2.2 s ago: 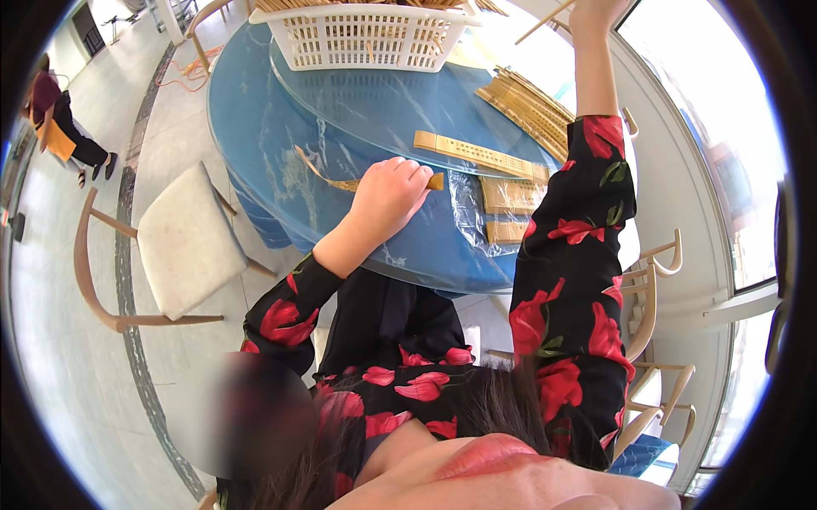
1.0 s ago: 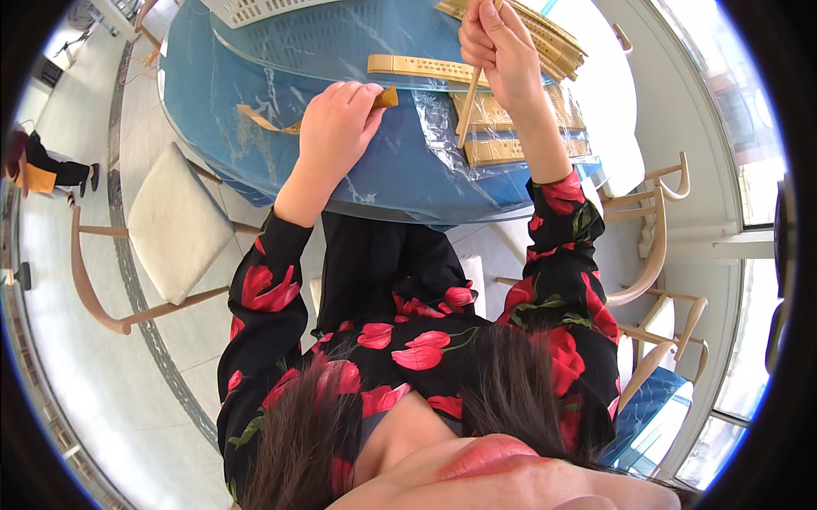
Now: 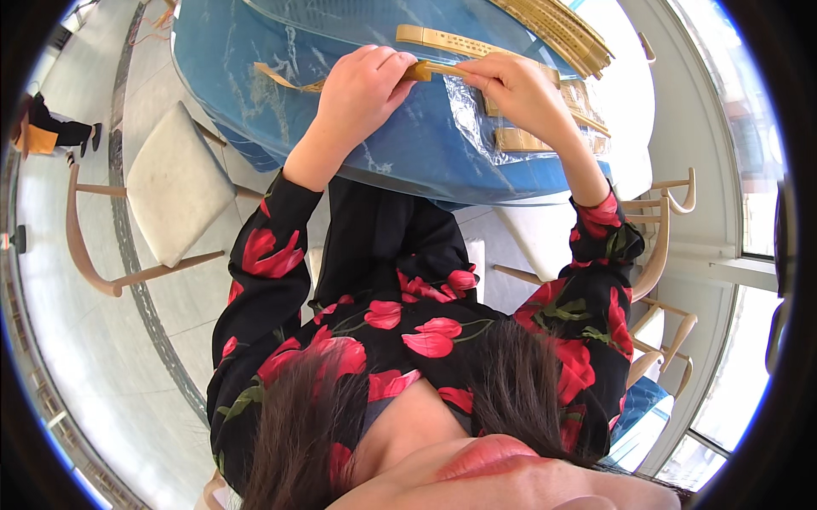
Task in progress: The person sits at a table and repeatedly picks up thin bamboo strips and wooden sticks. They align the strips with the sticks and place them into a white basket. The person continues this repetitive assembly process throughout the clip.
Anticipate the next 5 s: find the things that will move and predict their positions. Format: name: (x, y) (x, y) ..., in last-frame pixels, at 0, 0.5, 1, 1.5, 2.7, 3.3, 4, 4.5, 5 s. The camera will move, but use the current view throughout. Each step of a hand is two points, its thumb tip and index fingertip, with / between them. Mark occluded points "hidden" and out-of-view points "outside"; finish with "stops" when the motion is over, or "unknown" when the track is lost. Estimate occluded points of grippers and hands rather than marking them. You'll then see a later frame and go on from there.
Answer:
gold paper chopstick sleeve: (322, 85) (328, 88) (326, 92) (310, 99) (348, 77) (351, 63) (376, 58) (378, 77) (321, 39)
pair of wooden chopsticks: (523, 94) (489, 95) (488, 110) (486, 115) (429, 214) (408, 211) (407, 214) (416, 225) (380, 188)
left hand: (409, 81)/(412, 60) (411, 93)/(422, 73) (412, 99)/(425, 61) (402, 83)/(402, 81) (325, 79)/(384, 69) (336, 73)/(390, 85) (381, 139)/(382, 136) (360, 131)/(378, 116) (321, 54)/(352, 41)
right hand: (470, 76)/(462, 70) (455, 88)/(426, 73) (431, 100)/(409, 88) (439, 107)/(414, 94) (410, 158)/(389, 126) (396, 158)/(379, 123) (404, 157)/(392, 122) (406, 162)/(387, 150) (387, 174)/(370, 190)

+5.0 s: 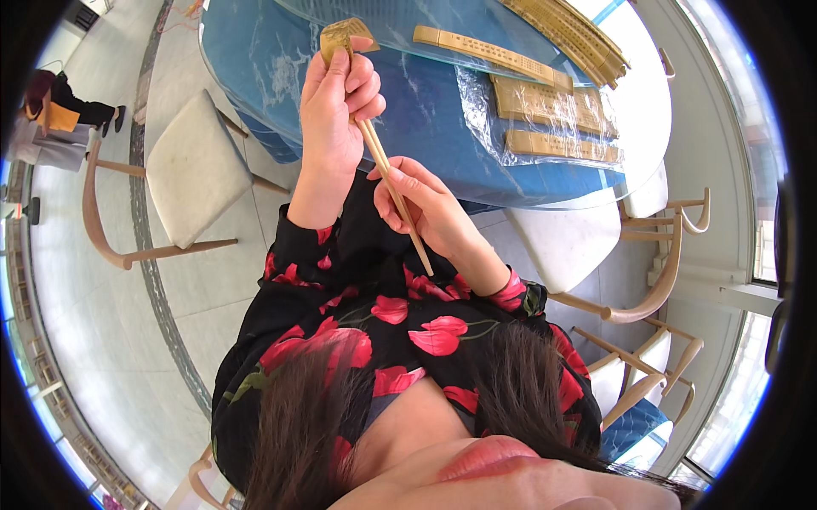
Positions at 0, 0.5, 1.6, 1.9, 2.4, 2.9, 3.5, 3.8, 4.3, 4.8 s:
gold paper chopstick sleeve: (340, 36) (358, 55) (349, 66) (371, 67) (569, 40) (563, 32) hidden hidden hidden hidden
gold paper chopstick sleeve: (495, 54) (495, 54) (495, 54) (495, 54) (495, 54) (515, 61) (517, 66) (517, 63) (520, 56) (519, 33)
left hand: (338, 49)/(368, 38) (364, 89)/(395, 85) (385, 134)/(406, 153) (404, 130)/(431, 133) (416, 140)/(432, 133) (485, 59)/(489, 44) (473, 52)/(474, 42) (472, 47)/(474, 41) (472, 45)/(474, 40) (489, 49)/(503, 19)
right hand: (396, 166)/(379, 181) (401, 161)/(381, 178) (395, 183)/(395, 181) (407, 174)/(411, 165) (606, 74)/(606, 72) (585, 66)/(586, 62) (583, 73)/(584, 69) (581, 73)/(582, 69) (566, 81)/(566, 67) (557, 59)/(559, 51)

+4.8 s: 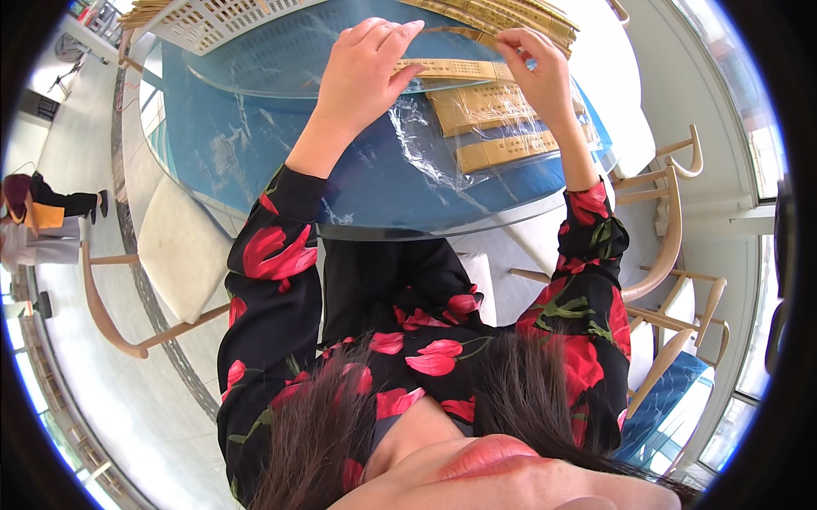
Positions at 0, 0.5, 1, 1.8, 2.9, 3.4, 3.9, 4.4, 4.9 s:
gold paper chopstick sleeve: (447, 31) (362, 36) (358, 43) (366, 95) (353, 44) (295, 87) (299, 85) (301, 105) (337, 68)
left hand: (416, 62)/(420, 24) (363, 43)/(367, 35) (344, 37)/(360, 23) (382, 74)/(390, 86) (333, 46)/(371, 20) (378, 67)/(406, 46) (386, 69)/(410, 45) (403, 91)/(412, 62) (284, 100)/(274, 47)
right hand: (496, 47)/(495, 37) (444, 16)/(414, 37) (405, 78)/(409, 80) (438, 38)/(431, 36) (426, 53)/(410, 63) (412, 70)/(400, 75) (411, 71)/(408, 80) (412, 75)/(410, 79) (425, 68)/(423, 67)

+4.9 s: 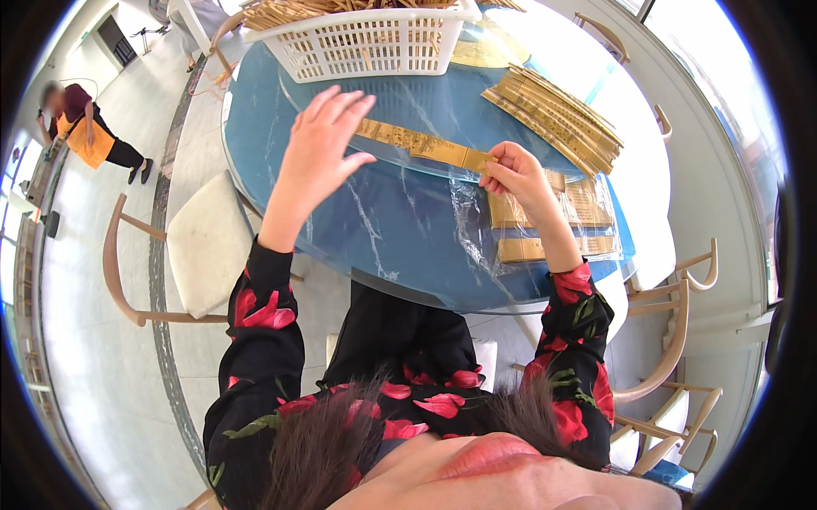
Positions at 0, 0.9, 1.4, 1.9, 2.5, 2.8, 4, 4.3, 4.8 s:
gold paper chopstick sleeve: (415, 142) (414, 144) (396, 157) (393, 159) (391, 158) (385, 158) (379, 153) (374, 151) (357, 151)
pair of wooden chopsticks: hidden hidden hidden hidden hidden hidden (500, 71) (493, 85) (544, 110)
left hand: (364, 155)/(370, 106) (467, 188)/(481, 164) (467, 183)/(477, 164) (463, 179)/(469, 161) (463, 175)/(470, 165) (469, 172)/(471, 155) (451, 161)/(454, 146) (442, 153)/(446, 137) (439, 140)/(441, 122)
right hand: (486, 161)/(484, 160) (480, 177)/(476, 177) (477, 174)/(476, 177) (491, 153)/(487, 153) (319, 16)/(322, 9) (309, 14)/(315, 10) outside (532, 4)/(515, 2) (485, 97)/(477, 86)

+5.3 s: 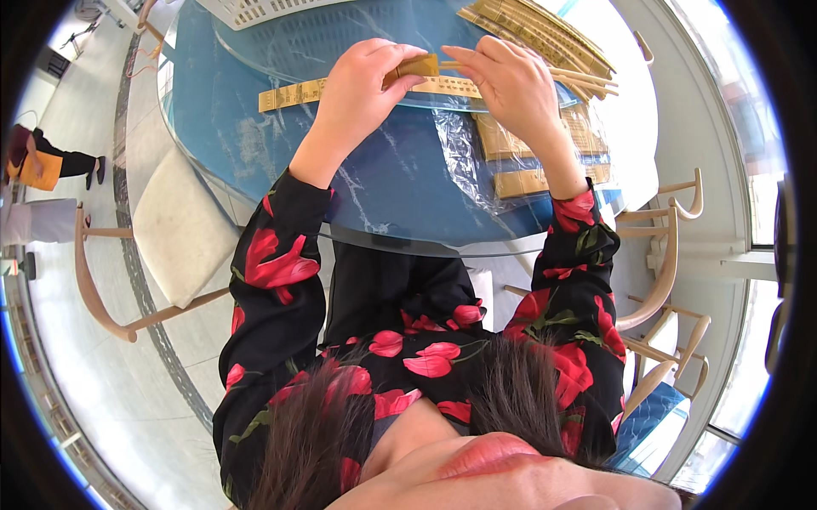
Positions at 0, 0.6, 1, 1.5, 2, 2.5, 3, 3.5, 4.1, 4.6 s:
gold paper chopstick sleeve: (325, 88) (323, 88) (330, 88) (339, 96) (340, 88) (278, 85) (280, 75) (265, 116) (234, 132) (298, 142)
pair of wooden chopsticks: (543, 73) (537, 76) (526, 89) (518, 98) (508, 105) (450, 48) (441, 49) (406, 80) (368, 167) (354, 271)
left hand: (414, 76)/(419, 51) (417, 81)/(423, 53) (423, 88)/(426, 57) (429, 96)/(428, 66) (419, 79)/(420, 73) (349, 31)/(345, 34) (357, 38)/(355, 41) (318, 109)/(336, 103) (229, 125)/(252, 95) (304, 200)/(349, 176)
right hand: (459, 70)/(450, 51) (455, 74)/(449, 56) (445, 82)/(439, 57) (436, 89)/(442, 68) (422, 96)/(431, 62) (506, 72)/(509, 56) (517, 42)/(506, 49) (485, 57)/(482, 71) (457, 191)/(449, 192) (358, 284)/(354, 297)

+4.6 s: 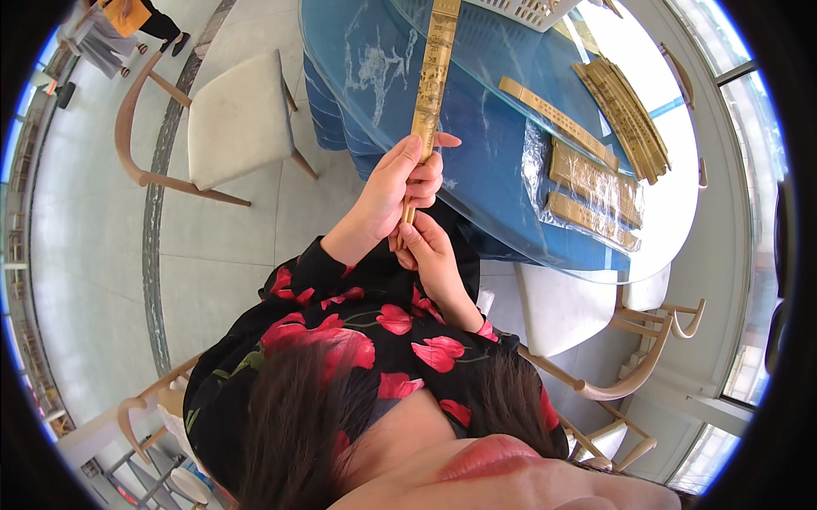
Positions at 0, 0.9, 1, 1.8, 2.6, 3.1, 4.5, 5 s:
gold paper chopstick sleeve: (434, 79) (453, 81) (459, 82) (619, 95) (633, 108) (633, 108) hidden hidden
pair of wooden chopsticks: hidden hidden hidden hidden hidden hidden (568, 220) (560, 236)
left hand: (411, 123)/(449, 130) (448, 155)/(451, 188) (451, 157)/(455, 190) (485, 187)/(497, 183) outside unknown
right hand: (401, 226)/(391, 236) (423, 210)/(440, 207) (426, 210)/(441, 209) (622, 121)/(625, 114) (622, 124)/(631, 110) (636, 126)/(641, 115) (587, 204)/(568, 213) (576, 221)/(558, 229)

